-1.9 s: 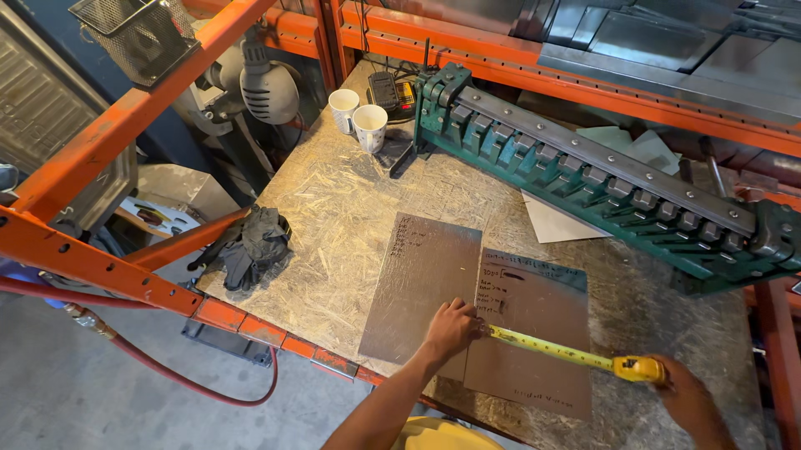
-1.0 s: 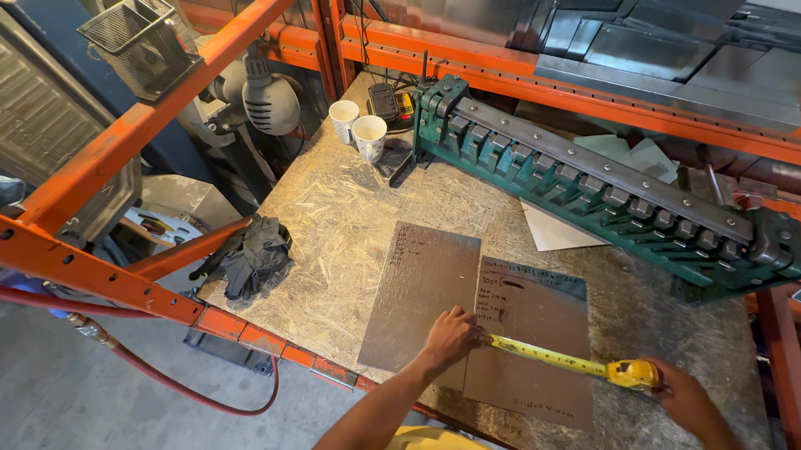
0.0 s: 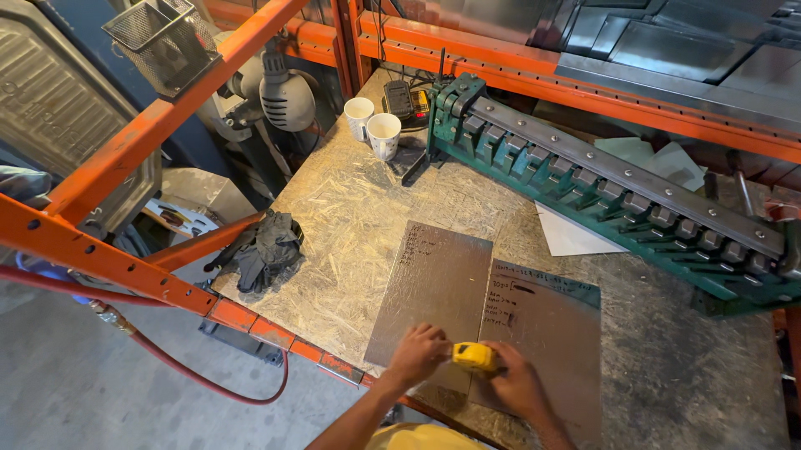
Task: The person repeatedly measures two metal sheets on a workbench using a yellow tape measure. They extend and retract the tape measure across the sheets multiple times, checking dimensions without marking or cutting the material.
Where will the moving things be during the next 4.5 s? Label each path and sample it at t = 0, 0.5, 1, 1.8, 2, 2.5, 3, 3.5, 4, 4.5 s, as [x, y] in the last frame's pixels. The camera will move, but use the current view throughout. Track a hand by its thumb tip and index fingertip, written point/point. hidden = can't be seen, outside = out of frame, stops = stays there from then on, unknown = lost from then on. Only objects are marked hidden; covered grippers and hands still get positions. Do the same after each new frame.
yellow tape measure: [473, 356] [403, 343] [558, 375] [637, 394] [638, 394] [507, 363] [469, 332] [476, 308] stops
left hand: [449, 355]/[449, 351] [376, 346]/[380, 333] [374, 342]/[381, 330] [373, 332]/[376, 329] [372, 332]/[376, 330] [437, 349]/[441, 340] [442, 338]/[446, 333] [454, 315]/[455, 312] [401, 299]/[399, 284] [401, 298]/[400, 284]
right hand: [495, 379]/[481, 344] [424, 357]/[409, 328] [574, 396]/[566, 363] [665, 422]/[652, 384] [657, 420]/[651, 383] [531, 385]/[517, 351] [480, 351]/[490, 321] [494, 321]/[500, 307] [576, 350]/[584, 340] [577, 350]/[585, 341]

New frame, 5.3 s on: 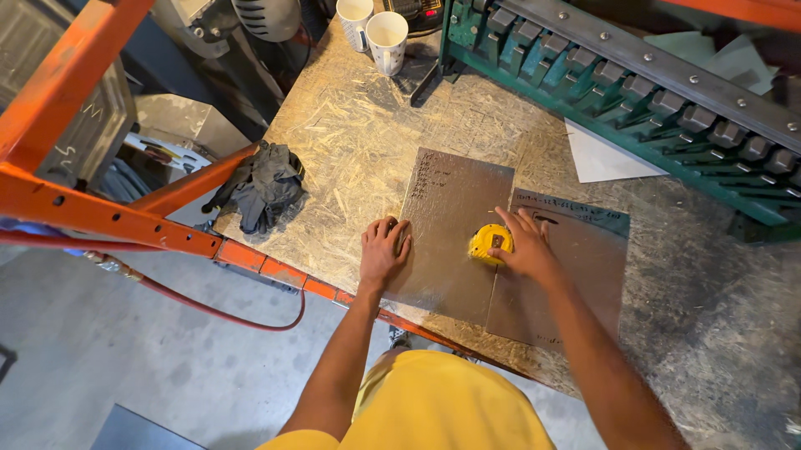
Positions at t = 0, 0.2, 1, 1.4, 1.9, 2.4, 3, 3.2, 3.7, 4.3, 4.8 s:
yellow tape measure: [492, 244] [492, 246] [471, 259] [452, 235] [493, 225] [539, 229] [537, 227] [523, 227] [508, 228] [551, 235] [631, 243]
left hand: [410, 238]/[408, 222] [409, 240]/[408, 223] [445, 247]/[450, 244] [439, 238]/[443, 223] [406, 209]/[406, 197] [402, 204]/[402, 194] [402, 203]/[399, 192] [406, 206]/[404, 196] [482, 233]/[486, 222] [523, 234]/[526, 230] [509, 219]/[514, 214]
right hand: [487, 249]/[496, 207] [485, 255]/[492, 216] [467, 279]/[468, 250] [443, 256]/[443, 223] [485, 242]/[488, 209] [540, 243]/[539, 217] [541, 240]/[540, 214] [526, 242]/[526, 213] [500, 244]/[506, 212] [554, 250]/[559, 219] [636, 258]/[638, 230]

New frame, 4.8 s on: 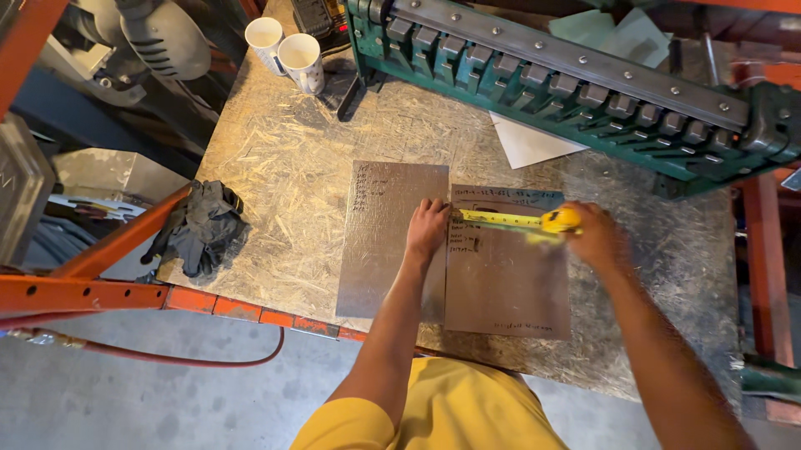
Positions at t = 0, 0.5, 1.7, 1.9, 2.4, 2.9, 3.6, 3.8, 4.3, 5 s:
yellow tape measure: [561, 220] [625, 235] [449, 254] [406, 253] [450, 250] [599, 270] [595, 269] [596, 269] [467, 259] [457, 257]
left hand: [446, 216]/[450, 210] [445, 216]/[453, 208] [423, 261]/[427, 251] [384, 264]/[385, 250] [342, 255]/[341, 243] [338, 249]/[339, 240] [337, 249]/[341, 239] [342, 249]/[344, 242] [437, 263]/[438, 257] [435, 275]/[433, 274]
right hand: [565, 233]/[562, 207] [628, 250]/[633, 220] [449, 273]/[445, 241] [404, 278]/[400, 244] [454, 271]/[443, 242] [606, 285]/[607, 257] [604, 286]/[603, 255] [603, 284]/[602, 255] [467, 286]/[468, 249] [461, 263]/[471, 242]

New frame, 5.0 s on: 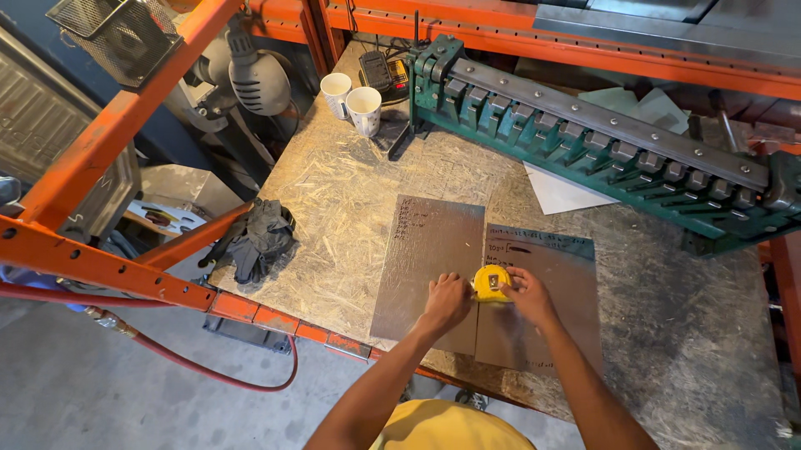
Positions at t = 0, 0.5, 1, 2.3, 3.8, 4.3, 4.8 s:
yellow tape measure: [492, 284] [492, 283] [492, 283] [490, 279] [486, 287] [516, 286] [517, 286]
left hand: [470, 298]/[468, 298] [440, 280]/[440, 261] [427, 275]/[422, 255] [426, 276]/[423, 256] [390, 286]/[393, 273] [382, 274]/[381, 265] [383, 273]/[380, 268]
right hand: [498, 287]/[507, 269] [550, 290]/[562, 269] [562, 302]/[569, 285] [495, 286]/[499, 255] [484, 302]/[476, 267] [514, 302]/[511, 271] [513, 304]/[517, 271]

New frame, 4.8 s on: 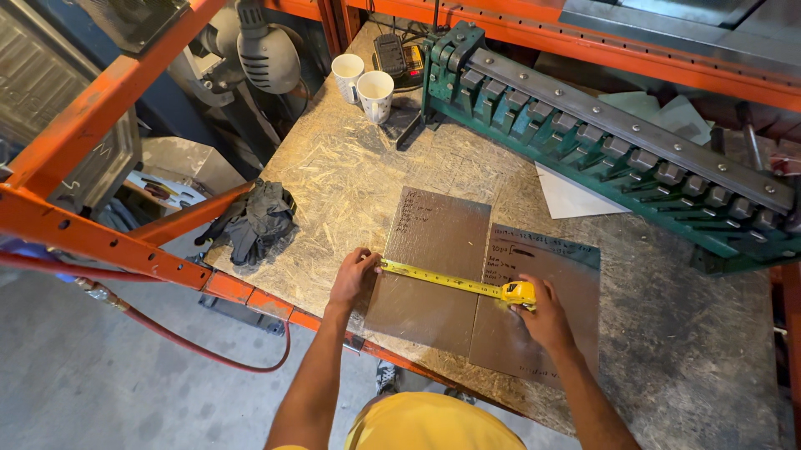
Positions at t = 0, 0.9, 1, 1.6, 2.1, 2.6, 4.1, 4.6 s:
yellow tape measure: [518, 292] [507, 297] [506, 298] [636, 338] [656, 351] [655, 350] [605, 327] [639, 344]
left hand: [382, 268]/[380, 263] [480, 303]/[479, 297] [475, 303]/[474, 299] [483, 304]/[487, 293] [480, 305]/[484, 292] [482, 303]/[486, 290] [367, 287]/[370, 270] [370, 285]/[374, 269]
right hand: [513, 312]/[520, 278] [502, 315]/[508, 283] [499, 315]/[507, 283] [629, 354]/[635, 328] [648, 367]/[658, 342] [646, 365]/[658, 341] [602, 344]/[607, 312] [635, 362]/[643, 335]

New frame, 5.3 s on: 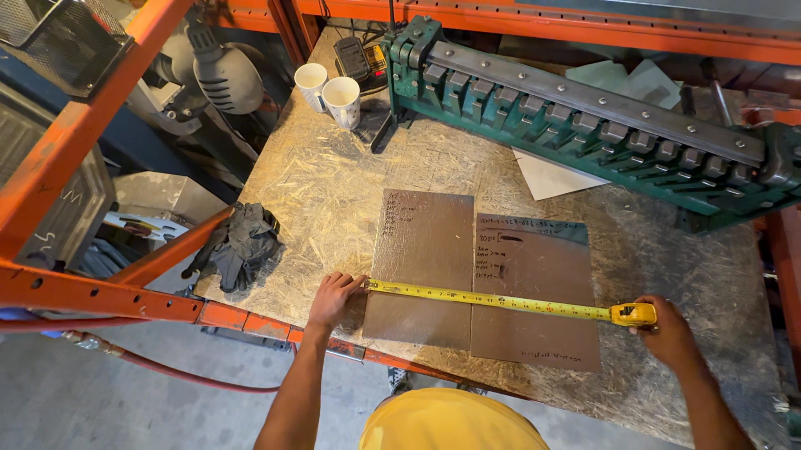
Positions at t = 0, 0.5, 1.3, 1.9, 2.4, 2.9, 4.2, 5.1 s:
yellow tape measure: [633, 314] [517, 295] [467, 285] [467, 280] [467, 280] [467, 280] [465, 281] [453, 310]
left hand: [362, 294]/[366, 275] [450, 296]/[450, 284] [445, 297]/[443, 303] [404, 278]/[396, 257] [405, 276]/[395, 255] [404, 274]/[395, 254] [404, 278]/[398, 258] [439, 308]/[441, 295]
right hand: [634, 331]/[637, 301] [520, 320]/[521, 287] [474, 290]/[482, 272] [555, 295]/[560, 280] [555, 294]/[559, 278] [556, 295]/[560, 279] [460, 287]/[466, 248] [450, 329]/[452, 299]

